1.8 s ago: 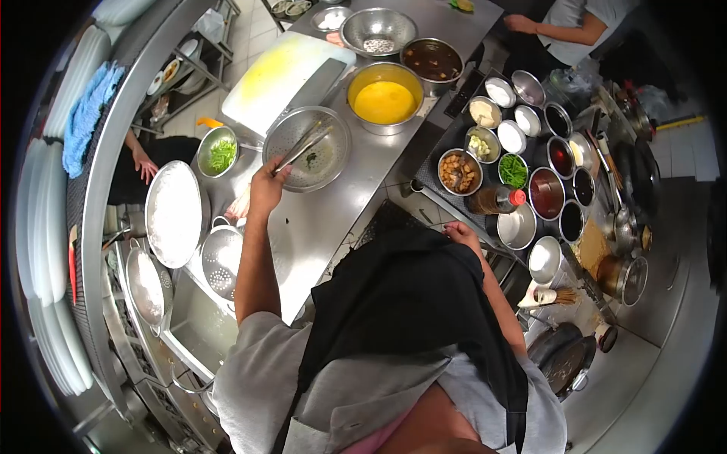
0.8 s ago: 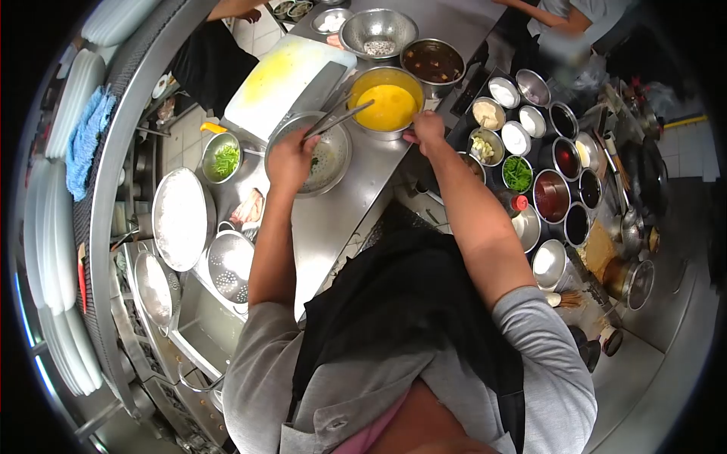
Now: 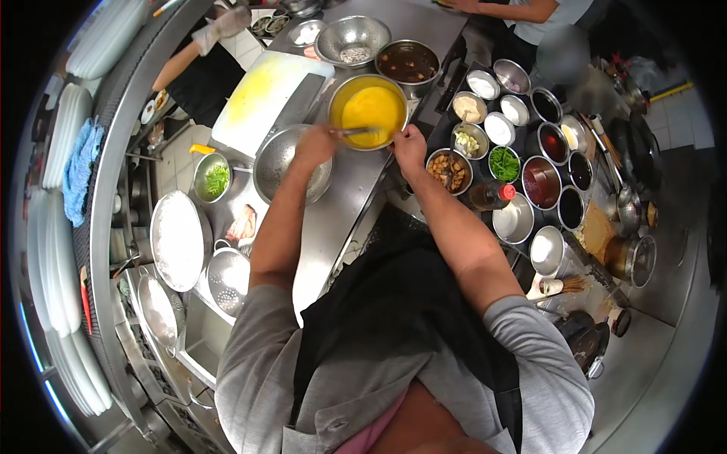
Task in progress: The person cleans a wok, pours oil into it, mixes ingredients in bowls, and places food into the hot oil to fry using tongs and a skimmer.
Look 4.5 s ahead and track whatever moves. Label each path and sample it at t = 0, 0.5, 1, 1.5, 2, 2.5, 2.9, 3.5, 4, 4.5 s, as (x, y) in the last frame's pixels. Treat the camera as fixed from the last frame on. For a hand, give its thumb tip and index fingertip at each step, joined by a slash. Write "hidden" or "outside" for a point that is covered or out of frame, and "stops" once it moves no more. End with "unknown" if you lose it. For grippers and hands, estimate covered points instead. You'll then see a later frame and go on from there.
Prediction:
short metal tongs: (354, 132) (341, 132) (347, 131) (339, 125) (293, 160) (299, 180) (299, 180) (299, 180) hidden hidden
left hand: (337, 131)/(336, 129) (334, 131)/(333, 130) (334, 129)/(333, 126) (323, 153)/(316, 141) (284, 184)/(274, 176) (277, 199)/(269, 191) (496, 303)/(499, 299) (410, 278)/(404, 283) (499, 287)/(498, 287) (612, 296)/(605, 300)
right hand: (396, 132)/(399, 140) (394, 131)/(397, 138) (394, 124)/(395, 131) (393, 120)/(394, 123) (405, 143)/(405, 143) (463, 274)/(463, 267) (445, 346)/(445, 347) (399, 397)/(395, 394) (439, 374)/(437, 371) (380, 368)/(378, 365)

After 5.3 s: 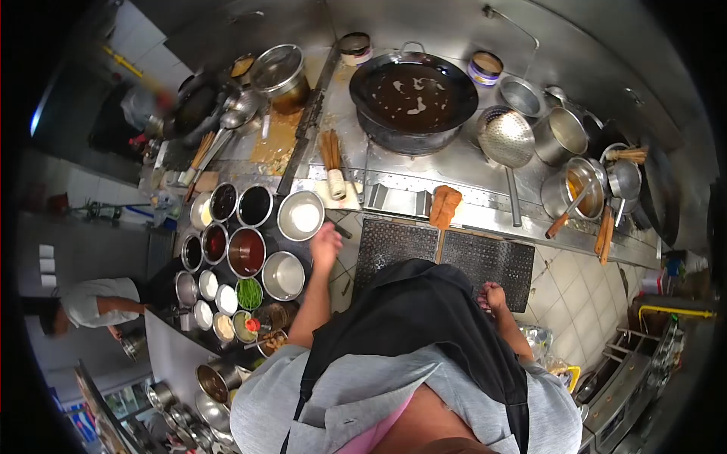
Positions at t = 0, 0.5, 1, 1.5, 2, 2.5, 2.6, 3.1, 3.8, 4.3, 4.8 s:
metal ladle with wooden handle: (574, 204) (574, 204) (574, 204) (586, 188) (545, 121) (534, 112) (538, 111) (541, 108) (546, 87) (534, 70) (537, 111)
left hand: (331, 230)/(334, 226) (367, 305)/(363, 305) (407, 271)/(407, 271) (382, 288)/(384, 288) (356, 248)/(359, 248) (387, 311)/(384, 313) (399, 310)/(393, 311) (397, 252)/(399, 254) (390, 291)/(394, 293) (395, 280)/(399, 283) (398, 293)/(399, 295)
right hand: (484, 286)/(483, 285) (490, 275)/(489, 277) (553, 259)/(542, 260) (564, 206)/(563, 210) (539, 150)/(538, 149) (541, 116)/(543, 118) (547, 120)/(546, 121) (544, 130)/(543, 131) (565, 94)/(555, 94) (547, 89)/(547, 90) (544, 119)/(546, 120)

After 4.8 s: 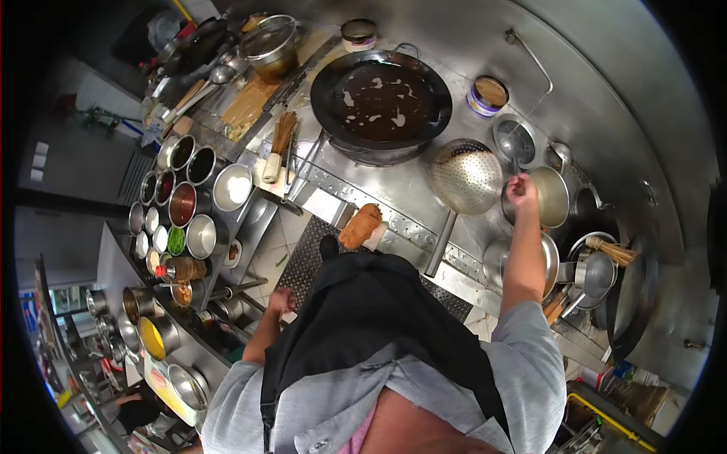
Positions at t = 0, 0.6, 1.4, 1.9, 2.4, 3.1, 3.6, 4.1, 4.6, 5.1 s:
metal ladle with wooden handle: (516, 162) (520, 101) (533, 251) (506, 281) stops
bamboo wok brush: (278, 146) (278, 146) (278, 139) (258, 105) (247, 116) (279, 96) (270, 109) (284, 125) (343, 176) (267, 134)
long metal tongs: (300, 165) (300, 165) (300, 165) (300, 165) (300, 165) (303, 158) (355, 222) (413, 242) (402, 209) (412, 219)
left hand: (291, 290)/(293, 291) (278, 216)/(283, 211) (272, 165)/(263, 150) (245, 124)/(241, 119) (232, 140)/(226, 129) (262, 115)/(263, 99) (250, 117)/(258, 109) (265, 142)/(273, 131) (310, 184)/(330, 173) (245, 143)/(256, 131)
right hand: (518, 174)/(520, 176) (534, 112)/(529, 112) (502, 281)/(520, 273) (473, 291)/(494, 294) (281, 184)/(307, 165) (300, 184)/(318, 169) (345, 264)/(362, 254) (372, 272)/(378, 277) (362, 225)/(371, 233) (372, 240)/(381, 245)

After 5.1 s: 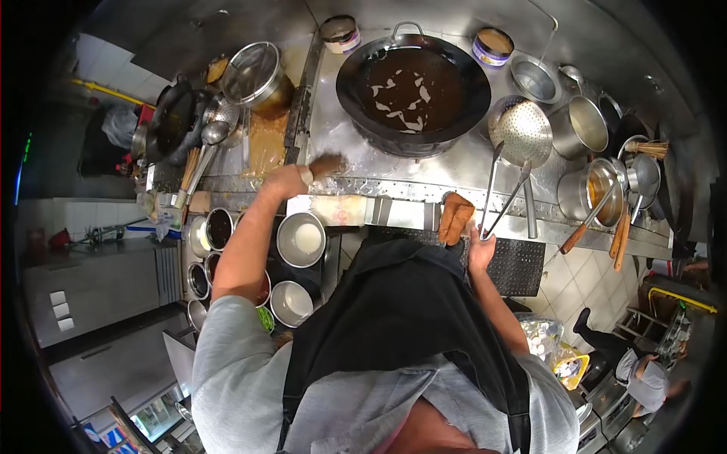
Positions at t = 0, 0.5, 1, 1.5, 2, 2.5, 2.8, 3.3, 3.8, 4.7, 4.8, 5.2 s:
bamboo wok brush: (318, 169) (402, 175) (302, 182) (294, 171) (326, 171) (330, 177) stops
long metal tongs: (500, 193) (509, 213) (509, 218) (421, 216) (355, 188) stops
left hand: (305, 189)/(308, 170) (381, 192)/(393, 177) (288, 183)/(289, 180) (287, 196)/(283, 181) (345, 200)/(323, 188) (350, 267)/(338, 250) (363, 344)/(356, 336) (384, 403)/(383, 397) outside outside stops
right hand: (473, 228)/(482, 229) (481, 248)/(486, 251) (485, 258)/(492, 260) (446, 257)/(455, 248) (357, 222)/(364, 221) (355, 218)/(362, 220) (400, 272)/(401, 267) (422, 250)/(422, 243) (417, 271)/(415, 262) (402, 313)/(393, 308) (407, 310)/(399, 305) (432, 277)/(422, 274)

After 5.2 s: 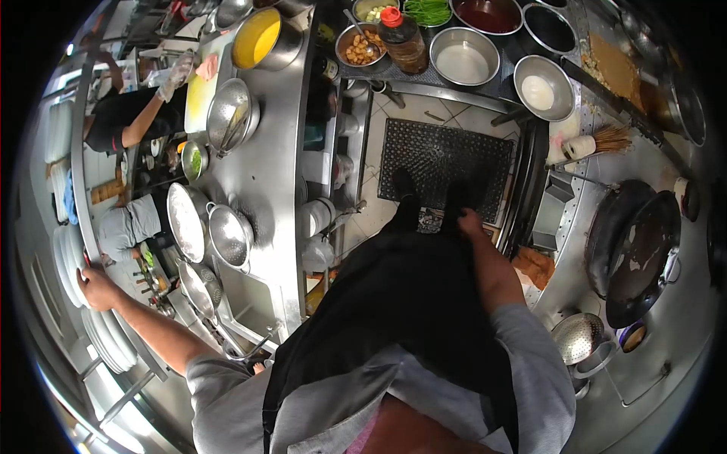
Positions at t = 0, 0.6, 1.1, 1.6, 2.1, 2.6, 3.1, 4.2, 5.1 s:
teal plastic bottle: hidden hidden hidden (333, 148) (397, 229) (473, 267) (447, 307) outside hidden
teal bottle cap: hidden hidden hidden (328, 143) (383, 216) (455, 251) (422, 329) (320, 263) (304, 284)
left hand: (82, 268)/(79, 268) (85, 265)/(79, 263) (87, 265)/(83, 267) (85, 271)/(81, 270) (388, 256)/(397, 222) (441, 314)/(474, 304) (428, 339)/(454, 332) (332, 274)/(319, 243) (318, 301)/(302, 261)
right hand: (460, 218)/(462, 206) (351, 164)/(356, 140) (299, 143)/(299, 134) (335, 161)/(339, 135) (396, 234)/(416, 201) (463, 281)/(498, 261) (447, 290)/(477, 274) outside unknown

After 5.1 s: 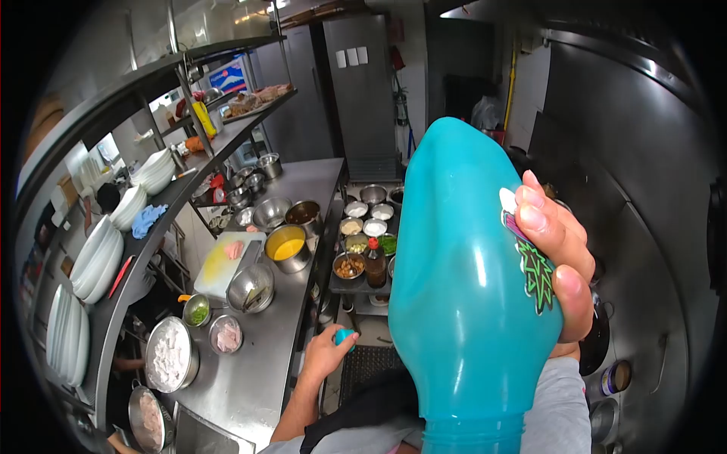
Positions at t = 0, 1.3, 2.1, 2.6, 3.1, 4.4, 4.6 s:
teal plastic bottle: (471, 284) (354, 348) (327, 347) hidden hidden hidden hidden
teal bottle cap: (344, 337) (339, 346) (318, 343) hidden hidden hidden hidden
small steel bowl of raw chicken: (226, 334) (226, 334) (226, 334) (226, 334) (227, 334) (515, 355) (520, 382)
left hand: (357, 337)/(341, 330) (348, 353)/(338, 340) (306, 340)/(300, 328) (244, 362)/(246, 364) (231, 351)/(235, 353) (480, 310)/(478, 311) (479, 318)/(474, 317)
right hand: (468, 275)/(550, 270) (363, 364)/(359, 336) (333, 357)/(331, 336) (292, 330)/(292, 326) (339, 342)/(347, 323) (515, 376)/(515, 375) (509, 405)/(511, 403)

